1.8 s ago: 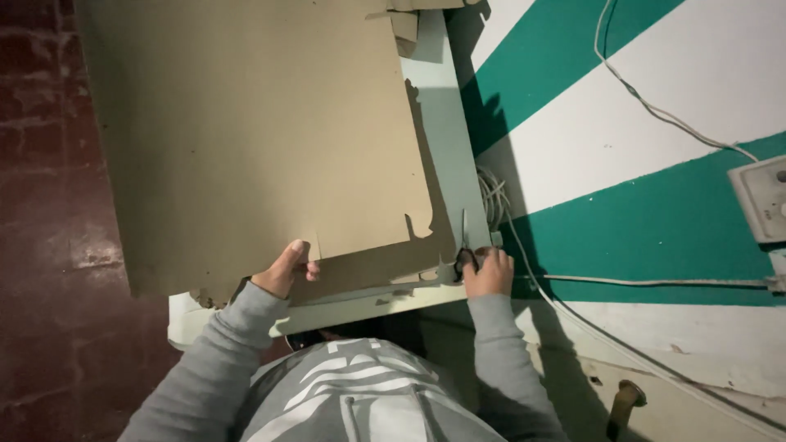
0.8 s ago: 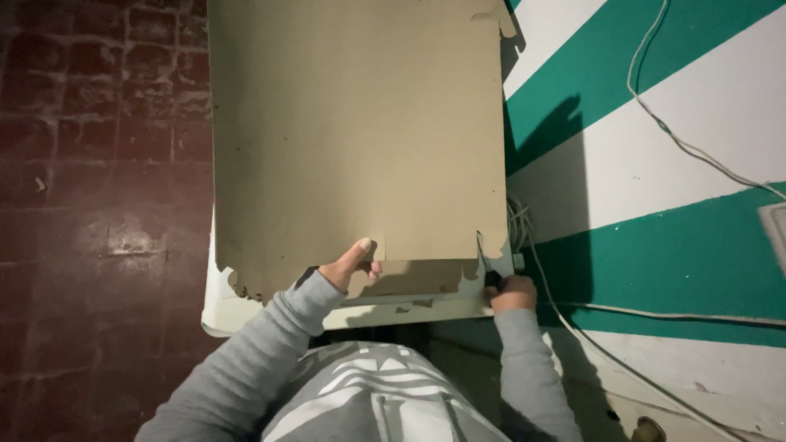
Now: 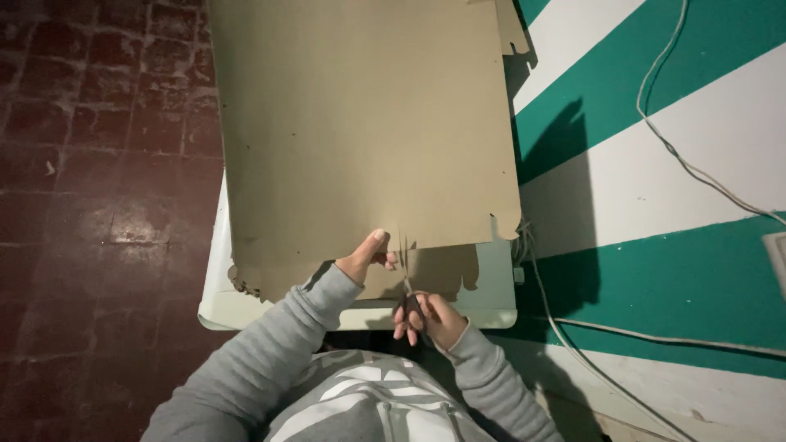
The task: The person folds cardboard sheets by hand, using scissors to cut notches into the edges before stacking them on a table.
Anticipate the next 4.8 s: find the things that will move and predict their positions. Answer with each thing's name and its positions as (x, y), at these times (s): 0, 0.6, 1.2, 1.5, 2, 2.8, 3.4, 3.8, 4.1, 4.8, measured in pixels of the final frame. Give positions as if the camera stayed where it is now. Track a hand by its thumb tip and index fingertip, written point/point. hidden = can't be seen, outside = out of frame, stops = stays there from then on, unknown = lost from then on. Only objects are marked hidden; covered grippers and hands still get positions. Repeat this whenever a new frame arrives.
brown cardboard sheet: (366, 117) (353, 122) (355, 122) (358, 124) (375, 133) (371, 132) (375, 131) (371, 132) (375, 157) (369, 174)
black-handled scissors: (409, 290) (402, 279) (403, 282) (405, 283) (410, 275) (411, 277) (414, 277) (412, 276) (415, 276) (389, 298)
left hand: (377, 231)/(386, 249) (376, 236)/(385, 253) (378, 238)/(391, 254) (379, 239)/(389, 256) (387, 247)/(398, 262) (389, 250)/(397, 267) (390, 254)/(399, 276) (388, 252)/(402, 269) (365, 254)/(379, 263) (367, 255)/(374, 281)
right hand: (418, 299)/(404, 318) (415, 290)/(405, 312) (400, 305)/(401, 314) (402, 307)/(405, 316) (407, 293)/(396, 289) (410, 302)/(401, 305) (411, 301)/(399, 295) (408, 298)/(399, 294) (414, 291)/(407, 304) (392, 312)/(380, 329)

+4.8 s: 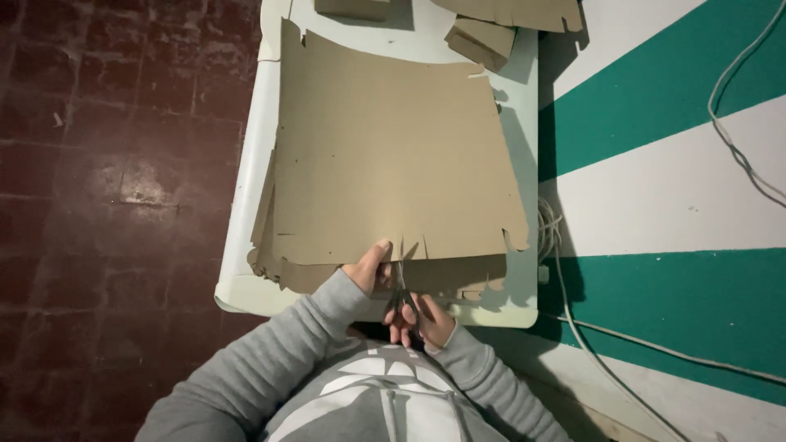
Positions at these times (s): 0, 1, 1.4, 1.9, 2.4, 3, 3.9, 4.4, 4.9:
brown cardboard sheet: (391, 157) (391, 159) (395, 164) (395, 162) (392, 162) (387, 157) (365, 149) (383, 182) (397, 173)
black-handled scissors: (403, 289) (406, 291) (409, 286) (408, 284) (405, 287) (505, 278) (499, 260) (502, 265) (508, 274)
left hand: (382, 242)/(387, 269) (388, 245)/(389, 273) (391, 250)/(394, 275) (392, 250)/(393, 276) (388, 248)/(390, 276) (365, 233)/(364, 261) (318, 209)/(315, 208) (298, 213)/(300, 199) (328, 201)/(288, 151)
right hand: (405, 304)/(391, 319) (407, 304)/(401, 325) (409, 300)/(402, 319) (405, 299)/(404, 313) (404, 299)/(399, 314) (505, 275)/(492, 275) (496, 276)/(503, 274) (491, 251)/(478, 222) (424, 283)/(417, 261)

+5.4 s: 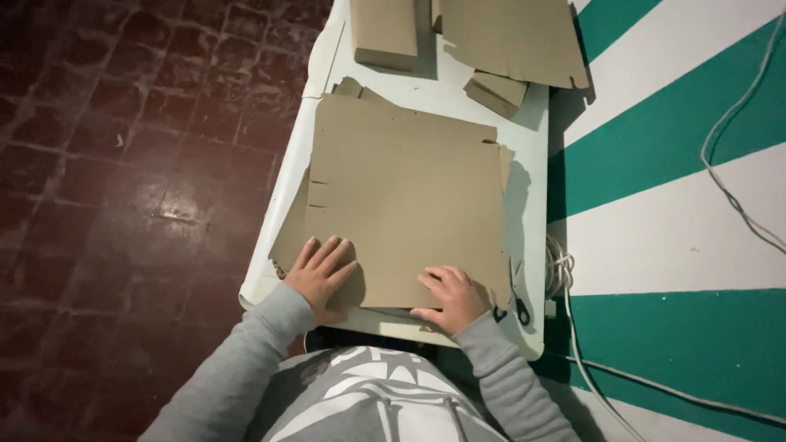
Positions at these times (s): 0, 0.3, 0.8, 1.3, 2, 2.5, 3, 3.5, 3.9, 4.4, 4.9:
brown cardboard sheet: (407, 200) (404, 194) (398, 194) (396, 189) (398, 189) (402, 194) (401, 196) (395, 193) stops
left hand: (340, 316)/(352, 260) (345, 308)/(350, 253) (343, 305)/(335, 242) (339, 295)/(337, 261) (382, 265)/(361, 260) (376, 271)/(366, 249) (336, 260)/(342, 234) (376, 289)/(390, 276) (394, 295)/(400, 283) (422, 278)/(401, 255) (418, 274)/(413, 252)
right hand: (415, 313)/(422, 276) (433, 294)/(455, 252) (502, 264)/(508, 253) (474, 281)/(499, 248) (410, 262)/(434, 265) (415, 258)/(434, 253) (444, 260)/(453, 263) (454, 292)/(446, 278) (448, 295)/(443, 281) (427, 272)/(451, 258) (466, 267)/(473, 254)

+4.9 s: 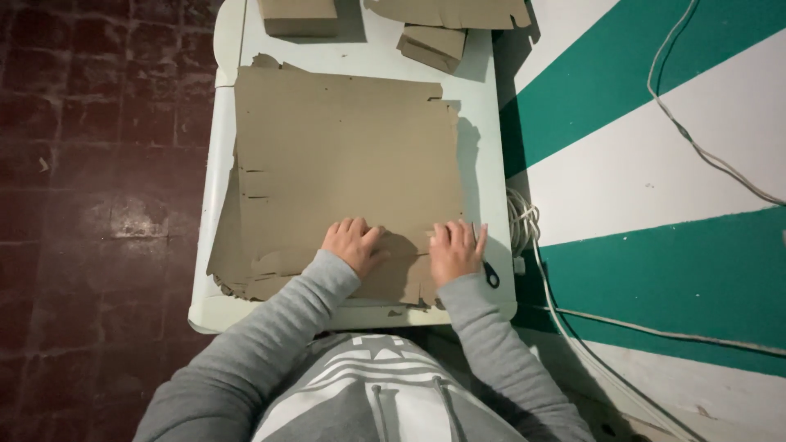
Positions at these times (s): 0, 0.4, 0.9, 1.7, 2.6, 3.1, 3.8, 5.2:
brown cardboard sheet: (345, 177) (346, 174) (350, 175) (348, 173) (328, 174) (328, 174) (367, 222) (382, 223)
left hand: (386, 256)/(377, 234) (378, 256)/(384, 237) (376, 254)/(384, 237) (378, 257)/(387, 241) (333, 247)/(316, 238) (339, 257)/(322, 245) (293, 241)/(266, 231) (345, 231)/(329, 188)
right hand: (433, 242)/(438, 227) (450, 247)/(458, 225) (424, 277)/(447, 244) (402, 284)/(435, 244) (423, 264)/(440, 264) (449, 261)/(444, 235) (493, 236)/(493, 231) (473, 193)/(490, 168)

